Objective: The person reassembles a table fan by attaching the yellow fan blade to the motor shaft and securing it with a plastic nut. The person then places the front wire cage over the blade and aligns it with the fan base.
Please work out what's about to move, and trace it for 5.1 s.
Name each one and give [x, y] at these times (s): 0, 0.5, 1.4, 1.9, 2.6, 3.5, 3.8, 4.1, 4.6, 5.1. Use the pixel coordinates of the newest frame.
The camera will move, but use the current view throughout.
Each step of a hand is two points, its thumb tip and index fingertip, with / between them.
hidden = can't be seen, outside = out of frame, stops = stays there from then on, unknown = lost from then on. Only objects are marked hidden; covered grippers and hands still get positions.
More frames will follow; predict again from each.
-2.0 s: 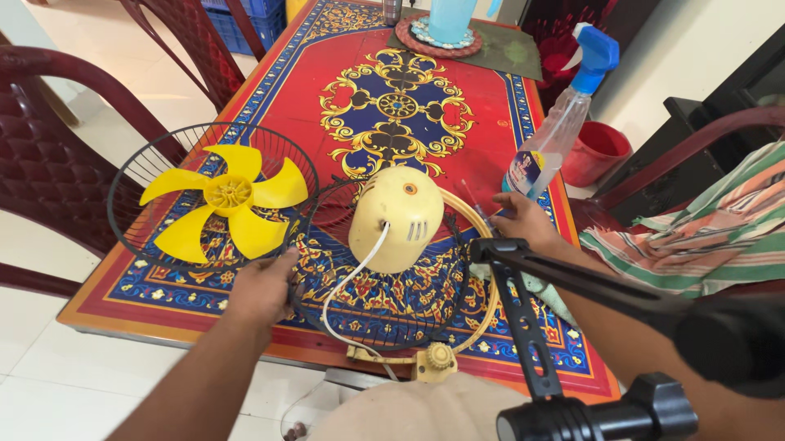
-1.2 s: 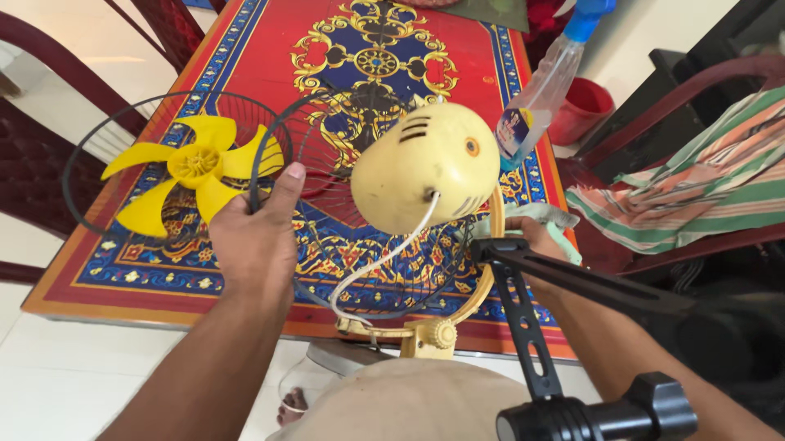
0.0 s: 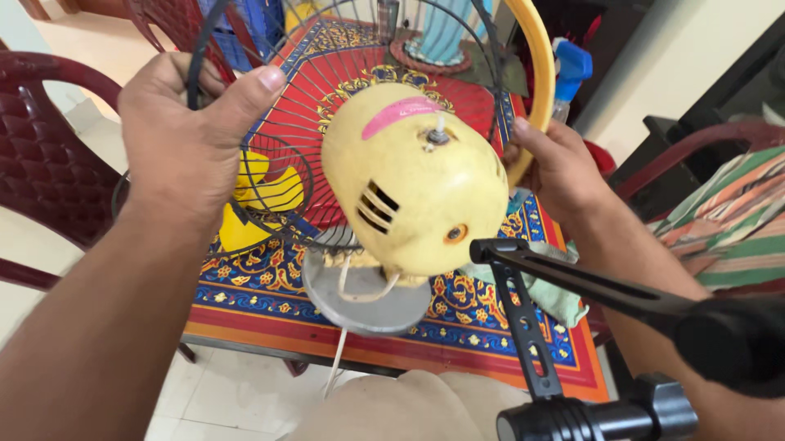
cream table fan body with black rear cage: [390, 165] [392, 146] [426, 164] [441, 168] [479, 204] [561, 228] [575, 224] [554, 219] [497, 185] [470, 216]
left hand: [267, 79]/[225, 97] [257, 17]/[200, 60] [365, 86]/[326, 126] [369, 87]/[349, 133] [527, 337]/[507, 320] [400, 241]/[411, 248] [461, 195]/[469, 195] [430, 213]/[447, 213] [345, 227]/[341, 241] [303, 212]/[302, 223]
right hand: [519, 121]/[511, 134] [501, 156]/[556, 52] [456, 241]/[496, 167] [465, 232]/[500, 175] [516, 238]/[516, 166] [652, 294]/[696, 210] [718, 271]/[703, 242] [737, 275]/[710, 252] [705, 146]/[674, 139] [616, 141]/[597, 137]

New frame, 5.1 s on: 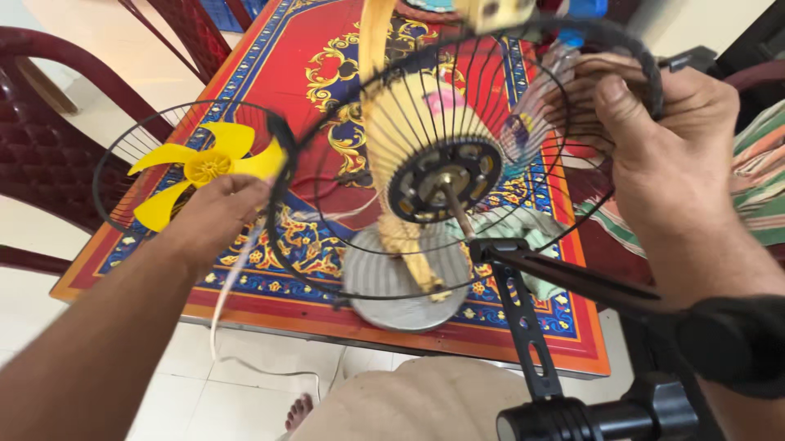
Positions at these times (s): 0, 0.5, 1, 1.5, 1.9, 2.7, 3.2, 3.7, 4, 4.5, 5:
cream table fan body with black rear cage: [435, 178] [407, 170] [430, 185] [459, 184] [439, 167] [426, 170] [437, 143] [416, 132] [422, 126] [403, 142] [404, 182]
yellow five-blade fan propeller: [208, 169] [208, 169] [192, 179] [206, 156] [158, 141] [327, 335] [311, 176] [220, 104] [194, 67] [226, 52] [294, 86]
left hand: [268, 183]/[272, 194] [229, 164]/[289, 165] [220, 187]/[180, 167] [234, 177]/[202, 150] [190, 162]/[144, 143] [360, 319]/[285, 273] [350, 173]/[277, 143] [279, 100]/[239, 91] [197, 33]/[207, 37] [215, 10]/[231, 40] [285, 67]/[288, 102]
right hand: [598, 78]/[576, 75] [546, 93]/[537, 86] [564, 131]/[561, 117] [578, 190]/[641, 103] [566, 186]/[620, 99] [564, 145]/[540, 128] [576, 93]/[553, 104] [545, 79]/[519, 100] [555, 72]/[529, 92] [521, 71]/[510, 101] [492, 125]/[486, 145]

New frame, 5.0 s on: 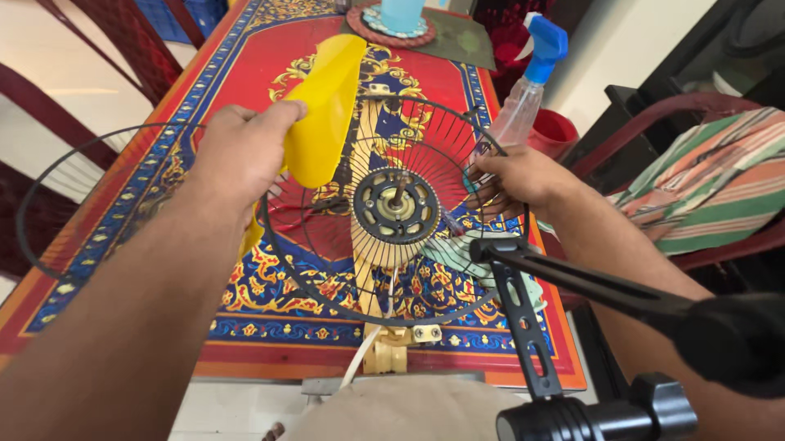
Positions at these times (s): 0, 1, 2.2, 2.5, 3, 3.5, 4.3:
cream table fan body with black rear cage: [395, 211] [429, 223] [411, 216] [416, 221] [391, 229] [378, 231] [373, 243]
yellow five-blade fan propeller: [309, 129] [361, 122] [569, 119] [522, 133] [434, 172] [411, 174] [393, 167]
left hand: [293, 106]/[291, 137] [314, 91]/[386, 86] [416, 200]/[421, 175] [425, 204]/[427, 178] [394, 202]/[407, 196] [376, 190]/[390, 182] [355, 182]/[372, 176]
right hand: [479, 160]/[472, 177] [484, 171]/[484, 160] [621, 109]/[561, 105] [548, 131]/[517, 122] [417, 210]/[445, 142] [395, 216]/[417, 143] [388, 214]/[396, 135]

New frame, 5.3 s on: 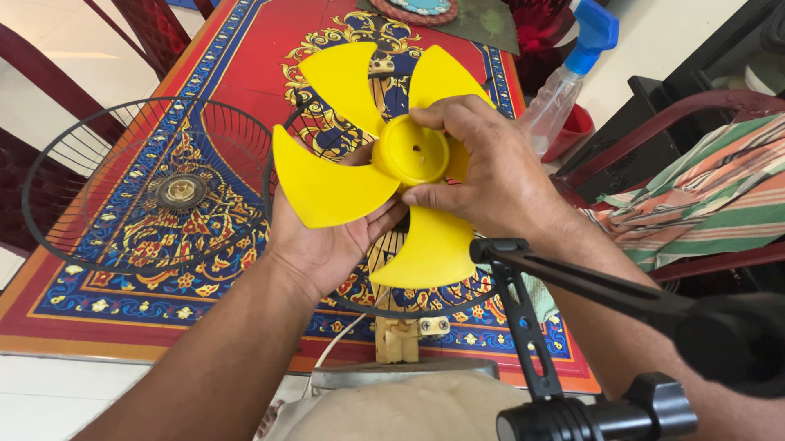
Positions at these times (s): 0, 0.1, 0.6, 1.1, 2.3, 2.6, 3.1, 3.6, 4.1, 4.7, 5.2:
cream table fan body with black rear cage: [392, 238] [392, 238] [398, 235] [393, 234] [390, 226] [392, 227] [408, 219] [398, 211] [389, 207] [399, 209] [400, 212]
left hand: [315, 144]/[378, 142] [310, 136]/[383, 134] [238, 130]/[381, 134] [227, 131]/[379, 131] [238, 122]/[385, 128] [245, 120]/[400, 128] [292, 104]/[418, 121] [295, 120]/[393, 125] [287, 113]/[387, 118] [310, 109]/[407, 118] [283, 78]/[301, 75]
right hand: [413, 202]/[421, 111] [412, 204]/[420, 114] [422, 196]/[434, 114] [414, 192]/[426, 112] [409, 193]/[426, 118] [411, 191]/[432, 119] [416, 188]/[436, 120] [410, 186]/[421, 114] [403, 186]/[419, 109] [414, 185]/[429, 110] [421, 198]/[437, 130]

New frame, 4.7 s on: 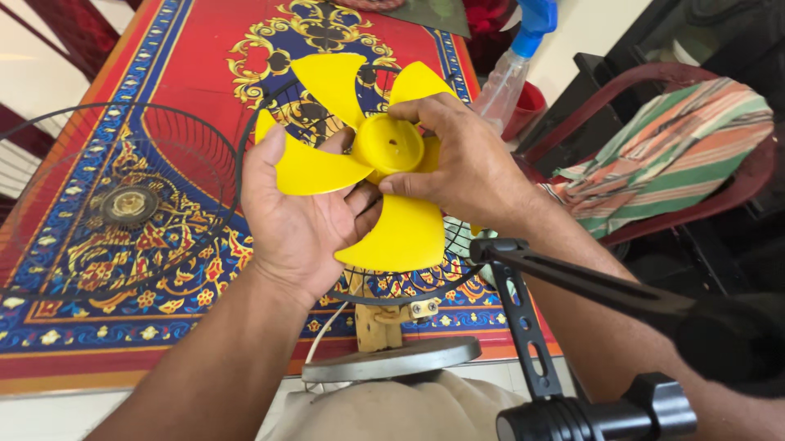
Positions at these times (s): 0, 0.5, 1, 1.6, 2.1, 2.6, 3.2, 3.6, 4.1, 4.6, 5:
yellow five-blade fan propeller: [390, 145] [396, 156] [398, 154] [394, 154] [391, 161] [380, 162] [388, 162] [384, 161] [376, 161] stops
left hand: [271, 120]/[373, 121] [238, 90]/[258, 83] [253, 147]/[283, 172] [255, 149]/[293, 164] [247, 155]/[276, 169] [214, 170]/[268, 186] [229, 162]/[276, 178] [236, 160]/[273, 176] [220, 168]/[276, 189] [231, 161]/[288, 193] [231, 163]/[271, 180]
right hand: [387, 188]/[395, 111] [394, 200]/[404, 131] [391, 199]/[401, 117] [392, 193]/[394, 116] [407, 205]/[362, 131] [397, 207]/[359, 131] [407, 207]/[354, 139] [401, 170]/[359, 104] [442, 93]/[433, 109] [414, 163]/[367, 128] [425, 142]/[423, 157]

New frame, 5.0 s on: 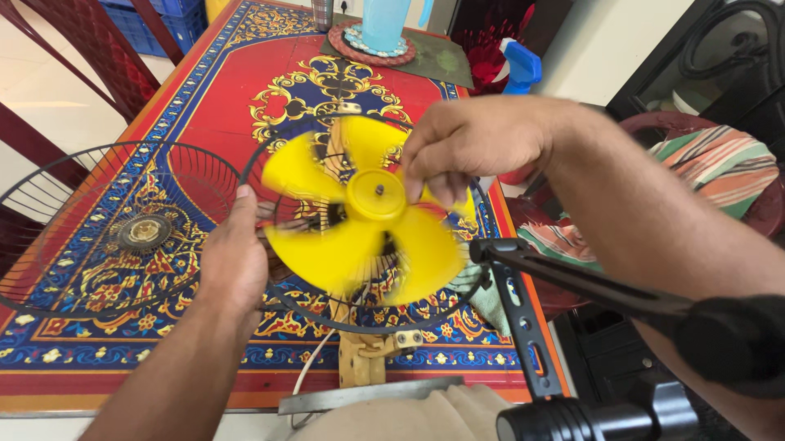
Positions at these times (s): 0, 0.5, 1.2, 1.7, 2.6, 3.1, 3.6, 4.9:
left hand: [241, 193]/[277, 209] [242, 190]/[289, 210] [240, 191]/[286, 203] [245, 193]/[286, 204] [239, 194]/[282, 205] [245, 189]/[280, 205] [246, 191]/[276, 205] [371, 219]/[296, 122]
right hand: [419, 175]/[419, 189] [417, 209]/[365, 151] [406, 179]/[385, 157] [388, 195]/[385, 183] [376, 199]/[388, 183] [392, 198]/[387, 184] [387, 194]/[394, 184] [375, 220]/[396, 166]

